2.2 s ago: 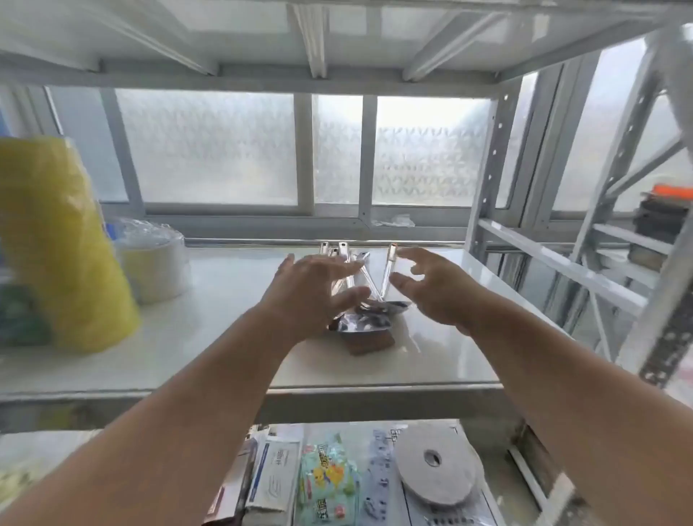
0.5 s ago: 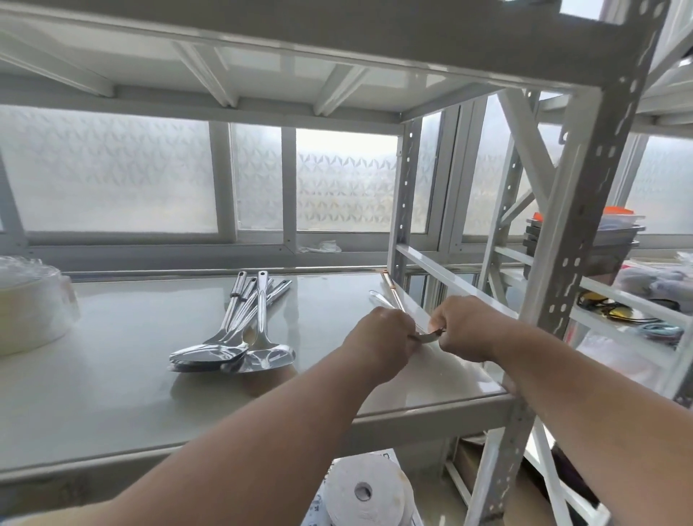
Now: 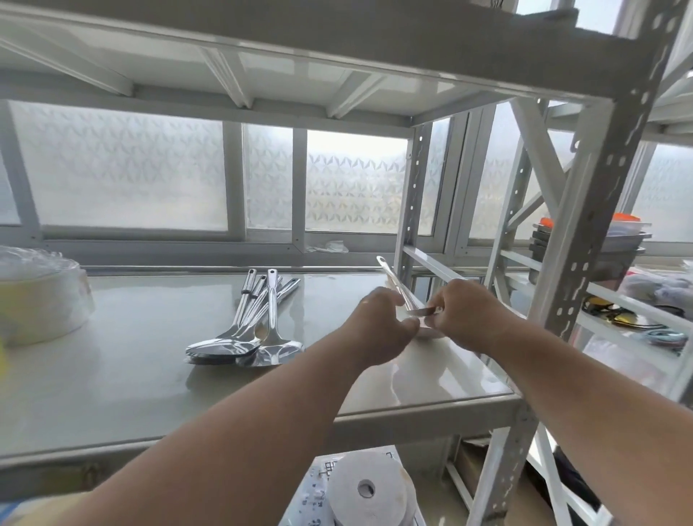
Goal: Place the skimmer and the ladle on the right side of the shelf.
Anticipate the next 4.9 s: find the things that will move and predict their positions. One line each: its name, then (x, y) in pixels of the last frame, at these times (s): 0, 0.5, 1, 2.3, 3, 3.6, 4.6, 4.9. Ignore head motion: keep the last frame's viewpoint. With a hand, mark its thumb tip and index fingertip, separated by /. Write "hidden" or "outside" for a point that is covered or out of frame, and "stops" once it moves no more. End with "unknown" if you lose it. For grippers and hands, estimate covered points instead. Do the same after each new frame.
large steel ladle with wooden handle: (412, 303) (398, 292) (404, 310) stops
small steel ladle spoon: (400, 287) (378, 310) stops
steel spatula with curved handle: (272, 323) (272, 323) (233, 322) (279, 314) (338, 314) (330, 304) (339, 308) (336, 312)
steel spatula with broad blade: hidden hidden hidden (99, 316) (104, 340) (107, 331) (263, 312) (261, 312)
wooden spatula: (284, 371) (284, 371) hidden (131, 357) (132, 352) (132, 352) (132, 352) (148, 371)
slotted steel turner: hidden hidden hidden (52, 315) (73, 322) stops
slotted steel turner: hidden hidden hidden (57, 312) (77, 322) stops
left hand: (416, 319)/(400, 301) (318, 350)/(298, 334) (276, 377)/(266, 363) (119, 346)/(111, 363) (291, 341)/(301, 343) (83, 387)/(92, 369) (229, 348)/(244, 351) (162, 344)/(151, 323)
right hand: (427, 318)/(429, 324) (375, 321)/(382, 324) (266, 372)/(259, 365) (317, 336)/(295, 328) (325, 343)/(336, 355) (307, 358)/(322, 331) (313, 357)/(316, 344) (300, 364)/(302, 339)

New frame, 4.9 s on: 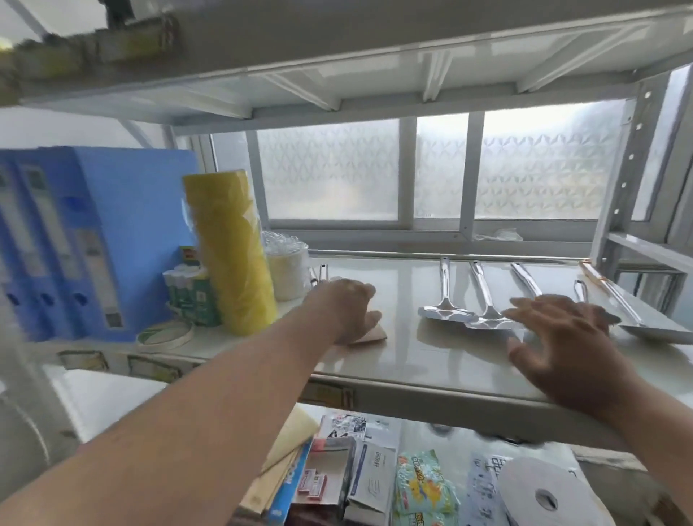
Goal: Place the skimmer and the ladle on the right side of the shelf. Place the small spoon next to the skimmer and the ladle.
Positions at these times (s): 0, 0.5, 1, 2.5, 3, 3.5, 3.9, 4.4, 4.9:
large steel ladle with wooden handle: (626, 308) (626, 308) (626, 308) (626, 308) (626, 308) (626, 308) (626, 308) (626, 294) (639, 222)
steel spatula with curved handle: (530, 284) (530, 284) (530, 284) (530, 284) (530, 284) (530, 284) (550, 292) (508, 289) (552, 289)
wooden spatula: (366, 331) (343, 308) (402, 284) (396, 288) (400, 293) stops
slotted steel turner: (324, 274) (304, 305) (324, 292) (371, 289) stops
slotted steel turner: (313, 278) (299, 302) (316, 294) (316, 285) (325, 290) (344, 285) stops
left hand: (379, 310)/(365, 293) (281, 327)/(283, 327) (338, 322)/(326, 319) (318, 330)/(302, 338) (324, 332)/(336, 313) (414, 322)/(410, 291) (587, 351)/(587, 323) (540, 338)/(521, 322) (535, 247)/(556, 169)
right hand: (510, 345)/(505, 322) (343, 349)/(343, 352) (366, 319)/(373, 318) (369, 321)/(370, 319) (349, 342)/(357, 299) (509, 362)/(491, 338) (612, 333)/(603, 296) (647, 337)/(619, 320) outside

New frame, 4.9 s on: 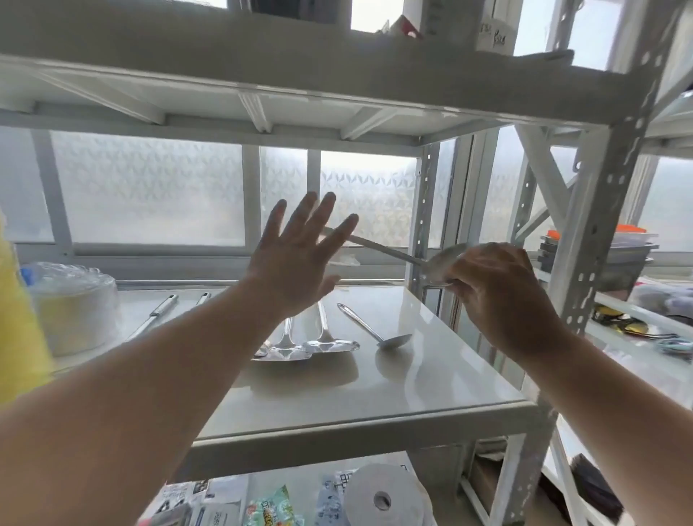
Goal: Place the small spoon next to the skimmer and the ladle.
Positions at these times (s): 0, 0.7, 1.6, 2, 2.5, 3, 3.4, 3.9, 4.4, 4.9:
large steel ladle with wooden handle: (406, 257) (390, 257) (415, 301) (412, 309) (419, 310) stops
small steel ladle spoon: (374, 332) hidden (362, 315) (368, 314) (372, 316) (376, 312) (400, 277) (405, 314) (406, 333) (400, 314)
left hand: (342, 277)/(351, 211) (371, 299)/(381, 304) (402, 335)/(398, 344) (400, 337)/(398, 342) (401, 337)/(405, 334) (400, 333)/(406, 332) (378, 247)/(382, 264) (379, 343)/(373, 340) (401, 366)/(416, 356) (398, 350)/(399, 359)
right hand: (450, 289)/(440, 279) (413, 310)/(416, 303) (442, 330)/(447, 335) (440, 335)/(447, 337) (444, 334)/(452, 337) (434, 334)/(453, 328) (391, 332)/(414, 295) (388, 340)/(405, 358) (407, 368)/(405, 372) (407, 350)/(404, 354)

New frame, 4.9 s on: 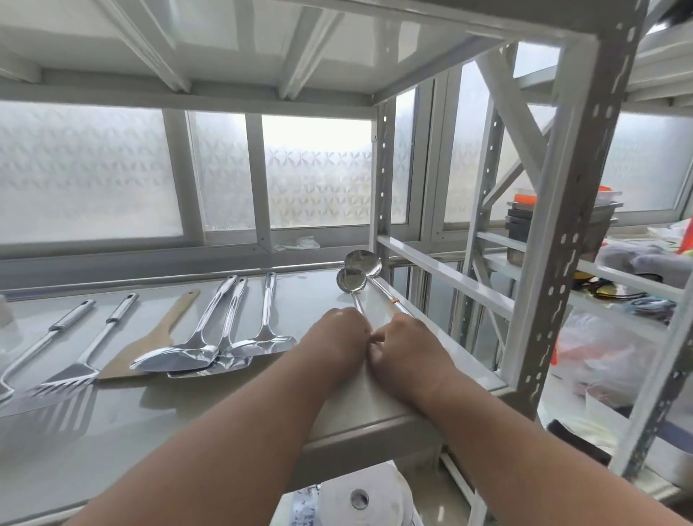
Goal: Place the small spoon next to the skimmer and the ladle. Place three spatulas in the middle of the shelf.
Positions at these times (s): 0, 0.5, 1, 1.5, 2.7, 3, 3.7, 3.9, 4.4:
small steel ladle spoon: (357, 300) (357, 298) (358, 298) (360, 298) (312, 306) stops
steel spatula with curved handle: (266, 320) (266, 320) (266, 320) (266, 320) (196, 286) (119, 307) (225, 264) (218, 296) (221, 318)
steel spatula: (226, 329) (226, 329) (226, 329) (226, 329) (211, 289) (189, 268) (233, 250) (232, 271) (235, 301)
steel spatula with broad blade: (201, 326) (201, 326) (201, 326) (201, 326) (243, 270) (226, 220) (218, 241) (233, 323) (185, 349)
left hand: (361, 341)/(362, 351) (357, 327)/(375, 333) (353, 325)/(372, 322) (355, 324)/(377, 321) (163, 301)/(161, 300) (64, 210)/(78, 207) (13, 218)/(113, 286) (184, 303)/(207, 367) (181, 395)/(188, 391)
right hand: (369, 343)/(367, 346) (381, 340)/(371, 347) (379, 342)/(375, 344) (379, 343)/(378, 346) (311, 368)/(320, 304) (259, 350)/(300, 231) (258, 327)/(278, 335) (204, 354)/(209, 372) (176, 338)/(183, 377)

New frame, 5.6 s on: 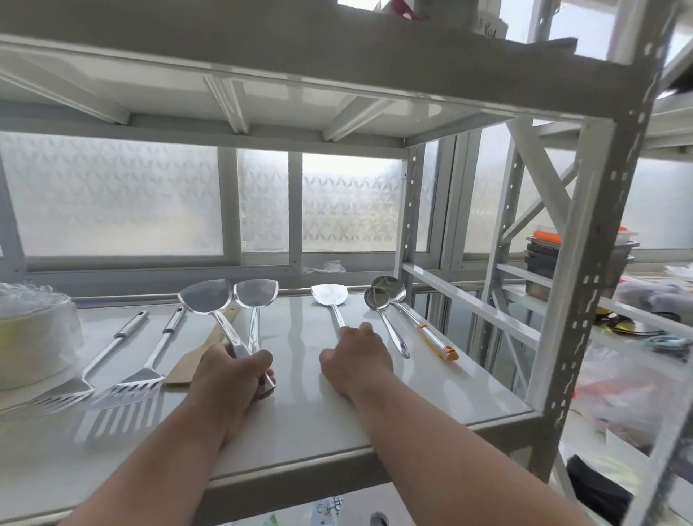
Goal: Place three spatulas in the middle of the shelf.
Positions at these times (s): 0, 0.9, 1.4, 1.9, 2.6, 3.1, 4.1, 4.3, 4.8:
steel spatula with curved handle: (338, 316) (351, 321) stops
steel spatula: (254, 320) (262, 329) (264, 331) (265, 331) (267, 331) (267, 332) (301, 304) (305, 306) (305, 327)
steel spatula with broad blade: (225, 324) (232, 333) (234, 333) (234, 332) (235, 330) (234, 330) (307, 290) (270, 292) (258, 329)
left hand: (267, 360)/(263, 361) (264, 363)/(259, 362) (271, 360)/(265, 364) (267, 363)/(264, 363) (267, 363)/(263, 361) (266, 364)/(262, 362) (298, 357)/(288, 331) (276, 358)/(269, 316) (271, 371)/(264, 362)
right hand: (334, 348)/(343, 343) (362, 352)/(361, 347) (363, 352)/(365, 346) (364, 352)/(367, 343) (369, 354)/(372, 342) (370, 355)/(377, 343) (305, 336)/(307, 355) (329, 341)/(321, 350) (315, 355)/(325, 360)

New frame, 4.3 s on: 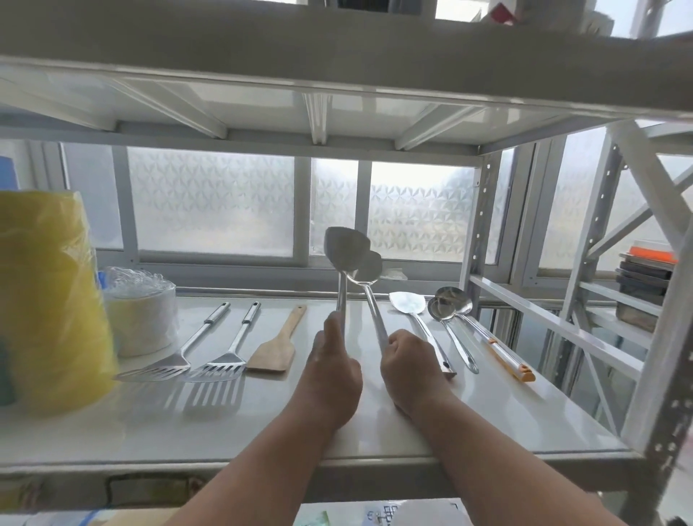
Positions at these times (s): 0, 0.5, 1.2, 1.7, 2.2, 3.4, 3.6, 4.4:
steel spatula: (374, 309) (372, 329) (379, 340) (374, 332) stops
steel spatula with broad blade: (342, 293) (328, 327) (328, 346) (329, 333) stops
left hand: (345, 357)/(339, 315) (339, 368)/(332, 359) (340, 406)/(325, 405) (340, 382)/(337, 386) (342, 377)/(351, 365) (334, 372)/(342, 359) (332, 371)/(342, 355) (341, 376)/(343, 359)
right hand: (395, 345)/(387, 354) (382, 358)/(391, 364) (377, 393)/(371, 379) (376, 375)/(373, 353) (384, 372)/(373, 359) stops

